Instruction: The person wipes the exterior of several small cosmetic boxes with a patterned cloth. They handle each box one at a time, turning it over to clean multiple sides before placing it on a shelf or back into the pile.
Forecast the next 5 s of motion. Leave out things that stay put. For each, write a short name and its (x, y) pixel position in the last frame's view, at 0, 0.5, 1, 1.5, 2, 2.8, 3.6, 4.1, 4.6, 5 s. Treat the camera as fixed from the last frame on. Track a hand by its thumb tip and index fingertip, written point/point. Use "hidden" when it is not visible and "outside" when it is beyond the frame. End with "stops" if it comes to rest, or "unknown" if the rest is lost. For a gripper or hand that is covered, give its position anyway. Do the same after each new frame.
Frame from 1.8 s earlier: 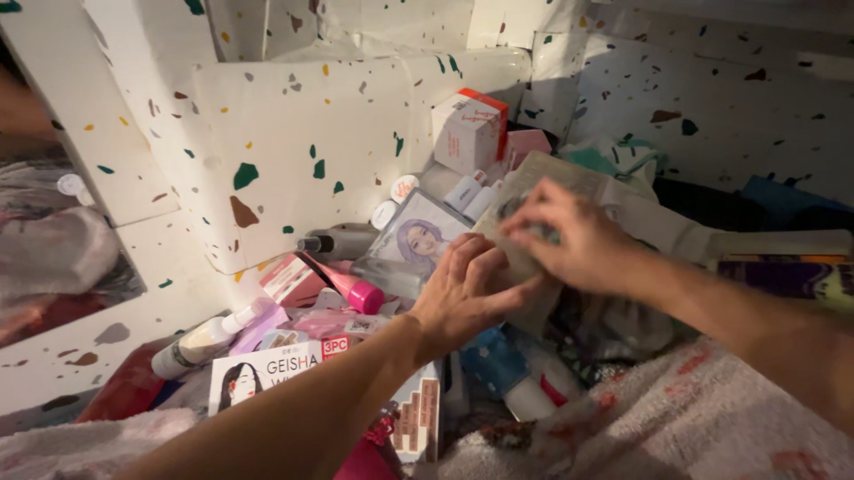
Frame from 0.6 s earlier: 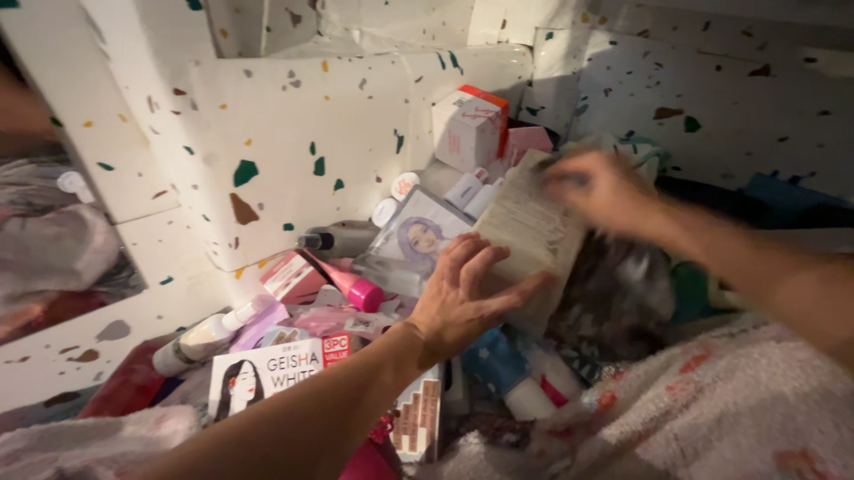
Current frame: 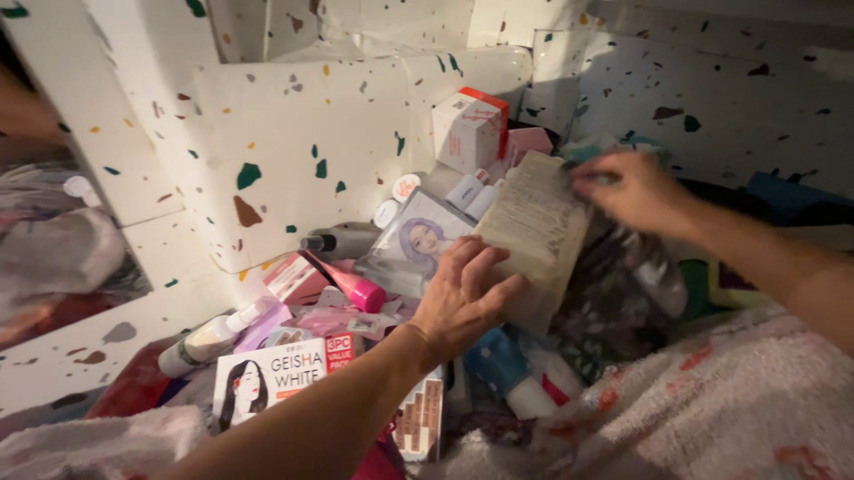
dark floral patterned cloth: (624, 277) (614, 299) (604, 295) (608, 284) (610, 302) (604, 298) (613, 310) (610, 287) (606, 300) (625, 282)
left hand: (501, 309)/(521, 282) (499, 309)/(519, 278) (497, 312)/(514, 280) (496, 309)/(510, 280) (496, 312)/(511, 280) (496, 312)/(504, 275) (502, 312)/(509, 270) (501, 308)/(519, 271) (496, 312)/(513, 265) (494, 315)/(510, 263)
right hand: (573, 191)/(571, 180) (565, 223)/(567, 213) (536, 223)/(537, 210) (510, 211)/(508, 195) (520, 230)/(522, 218) (502, 219)/(507, 208) (535, 274)/(523, 263) (514, 214)/(509, 200) (500, 235)/(498, 220) (594, 189)/(606, 183)

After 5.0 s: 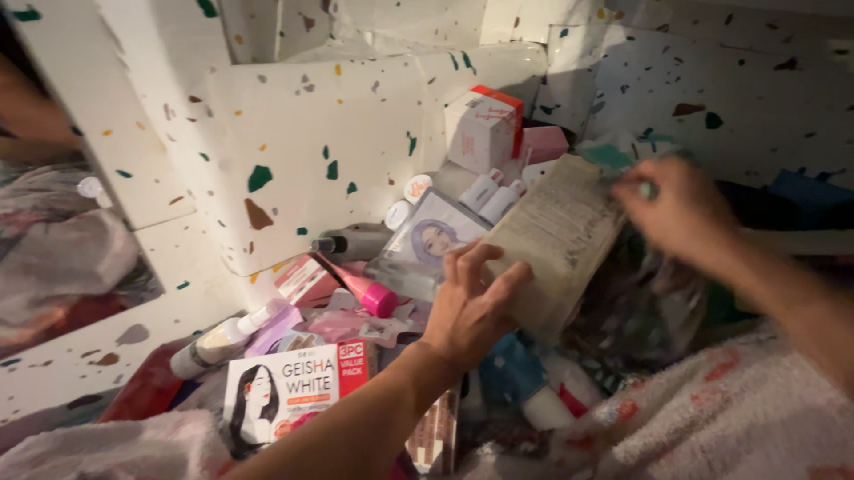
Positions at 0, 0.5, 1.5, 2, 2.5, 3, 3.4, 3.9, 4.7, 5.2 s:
beige plastic box with sticker: (550, 243) (523, 192) (513, 216) (513, 223) (517, 211) (513, 218) (503, 224) (549, 189) (521, 212) (523, 212)
dark floral patterned cloth: (647, 291) (669, 248) (583, 292) (593, 310) (609, 269) (604, 276) (583, 287) (562, 331) (591, 307) (606, 293)
left hand: (510, 323)/(529, 271) (530, 245)/(451, 201) (519, 273)/(463, 228) (516, 273)/(457, 230) (512, 271)/(448, 229) (513, 274)/(448, 228) (514, 274)/(452, 225) (509, 285)/(471, 234) (510, 272)/(449, 224) (514, 271)/(453, 223)
right hand: (616, 194)/(628, 188) (693, 68)/(685, 68) (497, 208)/(493, 192) (499, 196)/(507, 188) (568, 141)/(569, 132) (557, 151)/(558, 144) (510, 189)/(512, 175) (439, 250)/(444, 231) (562, 191)/(570, 188) (590, 172)/(599, 168)

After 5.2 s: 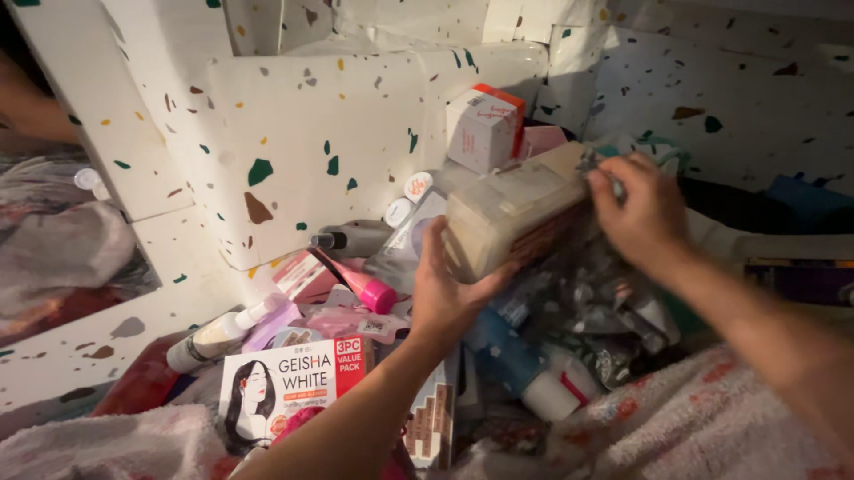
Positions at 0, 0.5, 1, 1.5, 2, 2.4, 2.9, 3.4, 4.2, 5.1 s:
beige plastic box with sticker: (520, 209) (518, 214) (529, 218) (500, 203) (477, 175) (476, 182) (477, 183) (483, 177) (547, 37) outside
dark floral patterned cloth: (603, 291) (588, 303) (605, 279) (574, 308) (560, 286) (580, 277) (562, 292) (551, 273) (565, 273) (542, 245)
left hand: (511, 268)/(450, 219) (508, 268)/(448, 216) (508, 269)/(443, 218) (496, 237)/(442, 214) (451, 167)/(426, 189) (405, 175)/(426, 209) (401, 181)/(436, 209) (393, 189)/(427, 239) (419, 138)/(433, 147) outside/(387, 8)
right hand: (588, 170)/(596, 165) (559, 177)/(569, 177) (612, 145)/(622, 151) (533, 168)/(535, 167) (504, 145)/(502, 142) (546, 136)/(546, 133) (518, 174)/(513, 172) (441, 226)/(443, 220) (564, 191)/(588, 170) (472, 11)/outside

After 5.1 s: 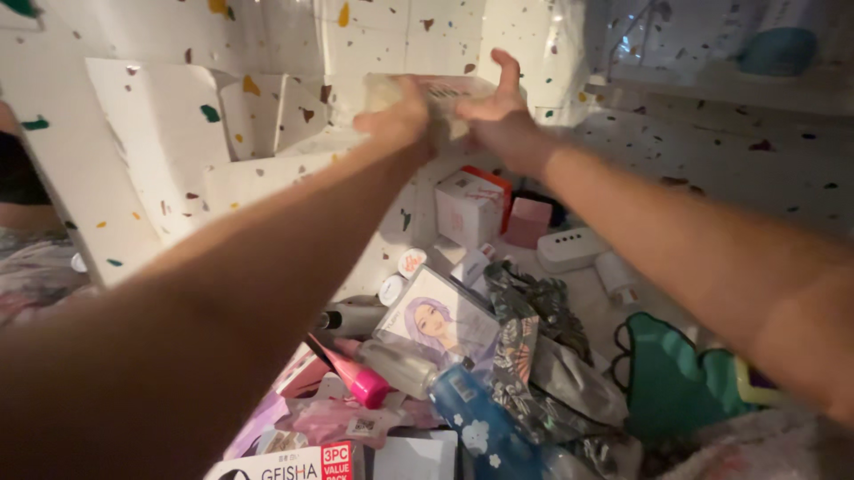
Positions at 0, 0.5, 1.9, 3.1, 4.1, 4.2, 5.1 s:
beige plastic box with sticker: (438, 104) (442, 105) (423, 135) stops
dark floral patterned cloth: (540, 349) (540, 349) (540, 349) (540, 349) (623, 243) (557, 283) (480, 331)
gray box with purple-haired woman picture: (438, 324) (438, 324) (438, 324) (429, 308) (461, 242) (480, 305) (512, 343)
left hand: (414, 73)/(384, 106) (452, 108)/(412, 106) (361, 194)/(367, 190) (420, 302)/(387, 289) (376, 207)/(397, 219) (432, 284)/(436, 304) (406, 344)/(435, 342)
right hand: (462, 112)/(496, 61) (468, 90)/(472, 89) (457, 154)/(472, 108) (493, 338)/(453, 295) (634, 202)/(670, 148) (543, 224)/(530, 217) (490, 344)/(473, 320)

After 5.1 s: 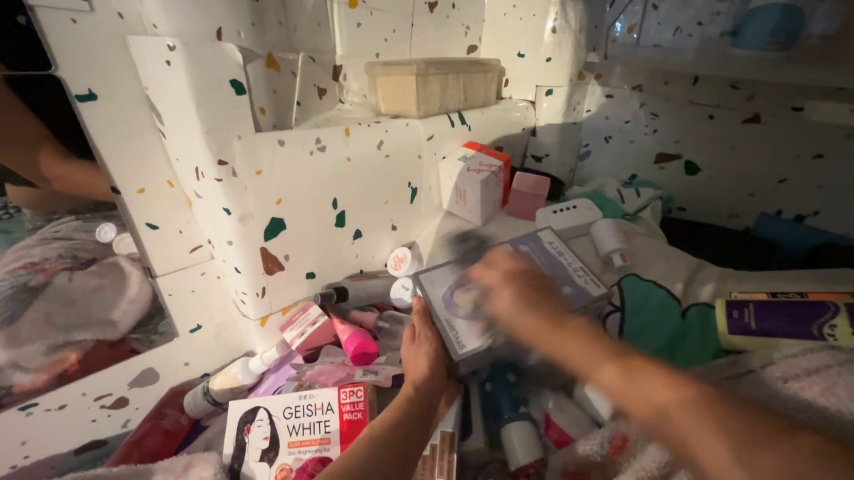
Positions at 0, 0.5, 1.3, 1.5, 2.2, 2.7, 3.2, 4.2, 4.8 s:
dark floral patterned cloth: (480, 260) (580, 266) (529, 276) (552, 279) (567, 212) (549, 249) (492, 256) (541, 224) (569, 281)
gray box with purple-haired woman picture: (510, 293) (495, 296) (486, 308) (469, 285) (487, 251) (484, 260) (505, 255) (517, 234) (509, 249)
left hand: (415, 298)/(441, 299) (425, 298)/(452, 295) (422, 295)/(452, 300) (424, 269)/(431, 287) (440, 246)/(434, 279) (430, 252)/(434, 281) (418, 264)/(435, 286) (470, 244)/(497, 253) (455, 272)/(484, 276)
right hand: (490, 297)/(475, 276) (516, 188)/(520, 177) (446, 280)/(456, 262) (456, 256)/(474, 225) (520, 227)/(532, 208) (503, 249)/(515, 243) (446, 276)/(450, 266) (529, 159)/(536, 150) (534, 181)/(548, 178)

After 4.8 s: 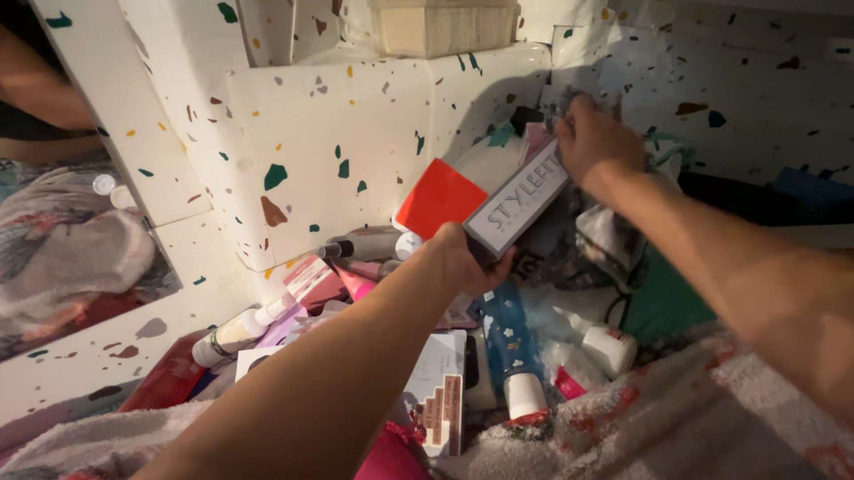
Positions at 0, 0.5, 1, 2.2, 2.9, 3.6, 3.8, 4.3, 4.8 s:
dark floral patterned cloth: (598, 220) (588, 214) (531, 189) (589, 241) (629, 256) (606, 286) (547, 250) (597, 232) (547, 263)
gray box with purple-haired woman picture: (523, 197) (516, 207) (517, 201) (515, 205) (520, 208) (517, 217) (527, 210) (510, 214) (540, 223)
left hand: (464, 224)/(495, 228) (457, 230)/(489, 234) (460, 232)/(490, 235) (457, 238)/(486, 237) (470, 192)/(440, 188) (462, 194)/(431, 200) (448, 181)/(432, 202) (488, 207)/(443, 187) (523, 252)/(479, 209)
right hand: (554, 124)/(568, 121) (521, 167)/(532, 166) (470, 215)/(480, 205) (548, 132)/(557, 132) (584, 168)/(597, 158) (570, 195)/(585, 194) (481, 203)/(487, 194) (553, 149)/(561, 148) (487, 148)/(503, 145)

